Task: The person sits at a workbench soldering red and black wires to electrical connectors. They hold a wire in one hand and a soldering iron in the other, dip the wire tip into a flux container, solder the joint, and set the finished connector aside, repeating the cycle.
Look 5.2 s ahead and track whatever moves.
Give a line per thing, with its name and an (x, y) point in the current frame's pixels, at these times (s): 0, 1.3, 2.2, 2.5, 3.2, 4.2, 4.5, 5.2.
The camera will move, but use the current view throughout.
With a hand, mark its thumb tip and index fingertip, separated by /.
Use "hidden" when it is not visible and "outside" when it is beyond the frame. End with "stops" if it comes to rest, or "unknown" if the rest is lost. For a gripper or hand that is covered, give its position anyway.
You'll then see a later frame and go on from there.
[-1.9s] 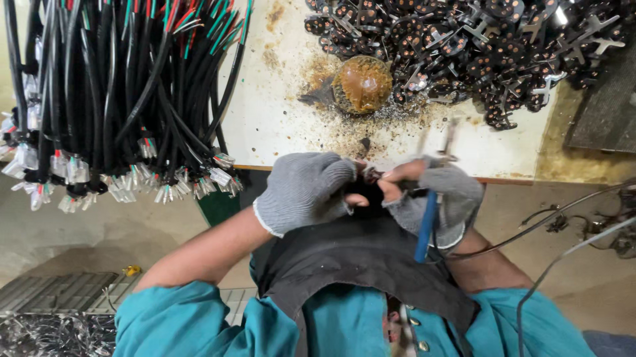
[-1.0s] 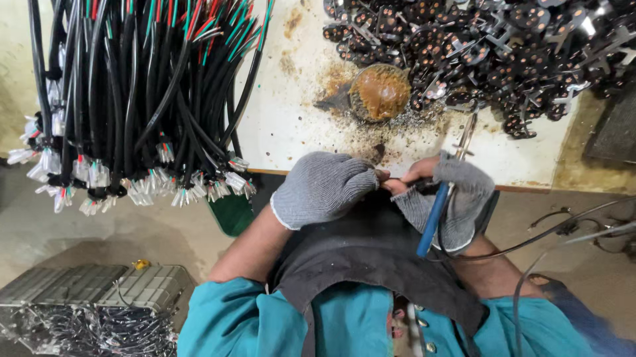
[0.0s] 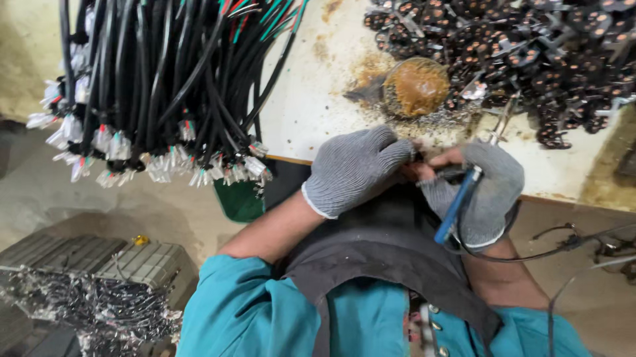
blue-handled soldering iron: (474, 174) (499, 198) (485, 207) (489, 224) (503, 184) hidden hidden hidden
black cable with red and green wires: hidden (419, 184) (398, 201) (401, 191) (406, 182) (414, 167) (414, 165) (411, 171)
left hand: (406, 173)/(405, 156) (377, 189)/(373, 189) (399, 211)/(394, 195) (406, 206)/(410, 172) (411, 204)/(409, 178) (419, 185)/(426, 151) (418, 182)/(423, 150) (417, 189)/(422, 155)
right hand: (419, 161)/(441, 164) (436, 197)/(462, 180) (433, 193)/(441, 184) (423, 198)/(432, 191) (426, 186)/(443, 180) unknown

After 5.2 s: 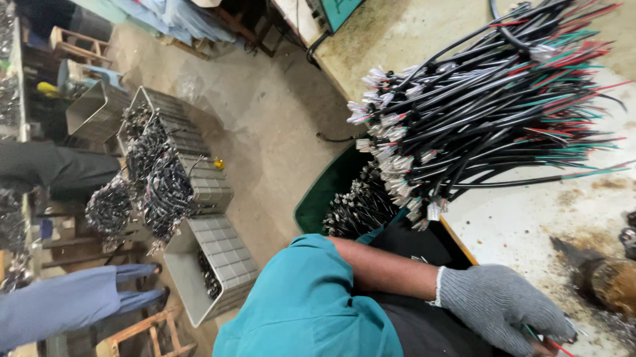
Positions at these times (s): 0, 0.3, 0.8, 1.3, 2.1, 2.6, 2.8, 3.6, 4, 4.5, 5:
black cable with red and green wires: (539, 337) (536, 337) (537, 336) (529, 337) (560, 349) hidden hidden hidden (531, 337) (558, 247) (574, 250)
left hand: (533, 356)/(562, 336) outside/(542, 339) (541, 355)/(532, 333) (532, 354)/(530, 336) (546, 341)/(539, 331) outside outside outside (537, 356)/(534, 343) (572, 277)/(559, 263) (590, 273)/(571, 251)

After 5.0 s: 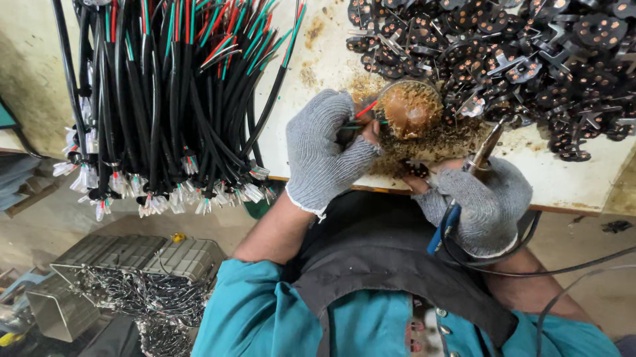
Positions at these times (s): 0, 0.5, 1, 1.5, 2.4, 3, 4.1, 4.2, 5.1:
blue-handled soldering iron: (464, 188) (463, 194) (487, 206) (467, 232) (451, 228) (460, 233) (462, 235) (462, 235) (449, 232)
black cable with red and green wires: (351, 121) (353, 123) (388, 183) (401, 181) stops
left hand: (377, 126)/(349, 124) (377, 128)/(357, 127) (388, 195)/(376, 184) (402, 188)/(392, 179) stops
right hand: (413, 182)/(437, 181) (415, 179)/(427, 176) (433, 219)/(449, 188) (432, 235)/(447, 206) (431, 226)/(427, 211) (435, 224)/(437, 210) (439, 224)/(440, 212) (440, 223)/(439, 212) (436, 227)/(429, 213)

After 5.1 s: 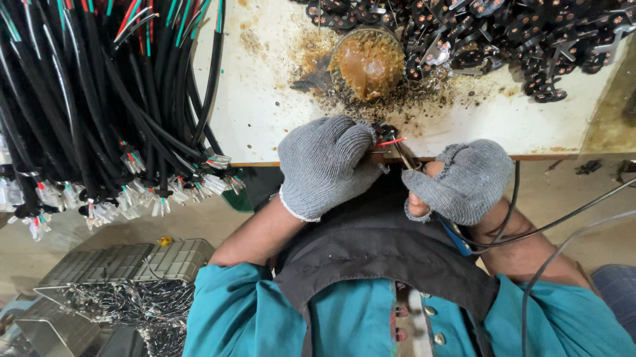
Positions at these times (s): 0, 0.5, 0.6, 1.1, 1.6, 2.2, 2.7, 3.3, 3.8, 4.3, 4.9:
blue-handled soldering iron: (429, 196) (461, 177) (460, 170) (451, 148) (452, 151) (465, 170) (462, 166) (472, 182) (477, 150) (462, 153) (466, 155)
black cable with red and green wires: (376, 146) (376, 147) (375, 147) (377, 145) (374, 146) (373, 167) (370, 169) (353, 176) (303, 81) (304, 82) (306, 136)
black connector with copper contacts: (386, 133) (386, 133) (386, 133) (385, 131) (385, 130) (381, 132) (380, 128) (343, 136) (294, 20) (297, 19) (295, 79)
left hand: (377, 160)/(367, 146) (378, 162)/(367, 146) (380, 162)/(366, 147) (374, 157)/(366, 144) (381, 157)/(369, 141) (373, 179)/(366, 170) (375, 186)/(369, 169) (362, 171)/(348, 179) (330, 83)/(314, 83) (333, 83)/(316, 80) (338, 135)/(317, 142)
right hand: (416, 194)/(407, 180) (428, 182)/(441, 165) (426, 179)/(435, 173) (402, 142)/(406, 128) (385, 156)/(401, 147) (401, 176)/(408, 168) (397, 184)/(403, 169) (406, 174)/(412, 162) (409, 140)/(427, 144) (399, 155)/(405, 145) (400, 144)/(410, 134)

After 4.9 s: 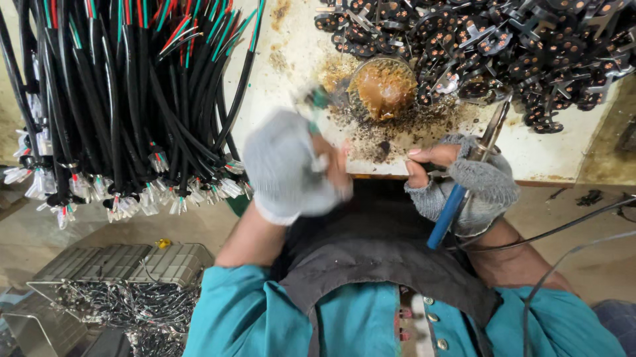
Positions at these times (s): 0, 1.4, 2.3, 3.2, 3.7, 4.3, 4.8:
blue-handled soldering iron: (469, 177) (437, 172) (435, 212) (435, 213) (428, 212) (428, 212) (440, 215)
black cable with red and green wires: (323, 149) (380, 158) stops
black connector with copper contacts: (318, 97) (386, 148) stops
left hand: (353, 149)/(333, 154) (379, 166)/(370, 156) (383, 164)/(374, 160) (381, 166)/(373, 162) (382, 167)/(376, 160) (384, 159)/(378, 154) (384, 159)/(376, 159)
right hand: (407, 162)/(417, 153) (407, 170)/(402, 157) (414, 208)/(410, 192) (416, 206)/(412, 192) (416, 211)/(407, 195) (416, 213)/(409, 195) (417, 208)/(420, 198)

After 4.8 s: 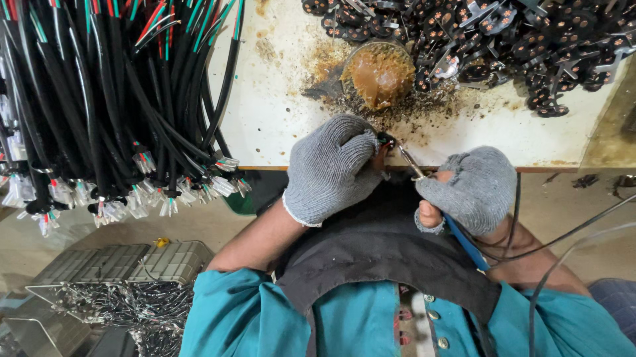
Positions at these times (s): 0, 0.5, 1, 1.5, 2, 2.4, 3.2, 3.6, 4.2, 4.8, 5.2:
blue-handled soldering iron: (440, 206) (471, 185) (445, 164) (483, 153) (480, 191) (434, 178) (494, 182) outside (630, 122) (489, 197) (606, 159)
left hand: (382, 151)/(373, 150) (381, 151)/(371, 153) (377, 158)/(374, 149) (381, 151)/(373, 153) (382, 152)/(375, 149) (377, 164)/(373, 153) (424, 230)/(437, 169) (396, 184)/(381, 173) (393, 182)/(379, 178) (422, 204)/(420, 173) (372, 243)/(361, 227)
right hand: (417, 200)/(419, 189) (429, 193)/(429, 173) (404, 150)/(402, 138) (435, 121)/(444, 125) (423, 164)/(428, 154) (399, 155)/(399, 152) (438, 162)/(444, 161) (549, 141)/(568, 140) (546, 97)/(590, 101) (430, 188)/(439, 177) (548, 121)/(599, 131)

